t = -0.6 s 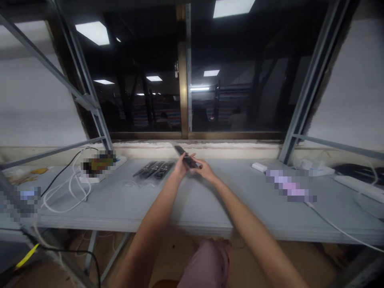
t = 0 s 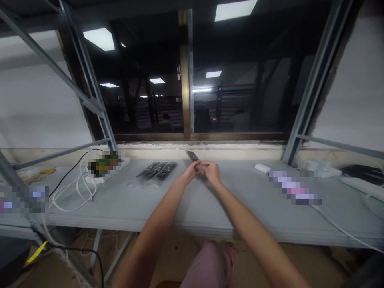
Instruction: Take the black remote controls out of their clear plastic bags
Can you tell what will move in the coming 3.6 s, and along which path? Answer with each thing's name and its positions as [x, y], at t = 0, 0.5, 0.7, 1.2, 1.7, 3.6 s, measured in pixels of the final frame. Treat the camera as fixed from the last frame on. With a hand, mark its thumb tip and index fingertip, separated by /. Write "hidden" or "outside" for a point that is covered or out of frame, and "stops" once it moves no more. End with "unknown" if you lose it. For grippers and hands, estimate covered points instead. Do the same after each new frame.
black remote control: [196, 162] [192, 171] [186, 172] [175, 172] [175, 172] hidden
clear plastic bag: [193, 158] [191, 172] [184, 175] [173, 175] [173, 175] hidden
left hand: [200, 161]/[202, 165] [191, 166]/[188, 168] [175, 160]/[175, 162] [195, 158]/[189, 163] [198, 168]/[197, 171] unknown
right hand: [200, 166]/[200, 165] [194, 172]/[192, 168] [187, 179]/[187, 165] [197, 174]/[194, 170] [203, 174]/[202, 174] [195, 168]/[194, 168]

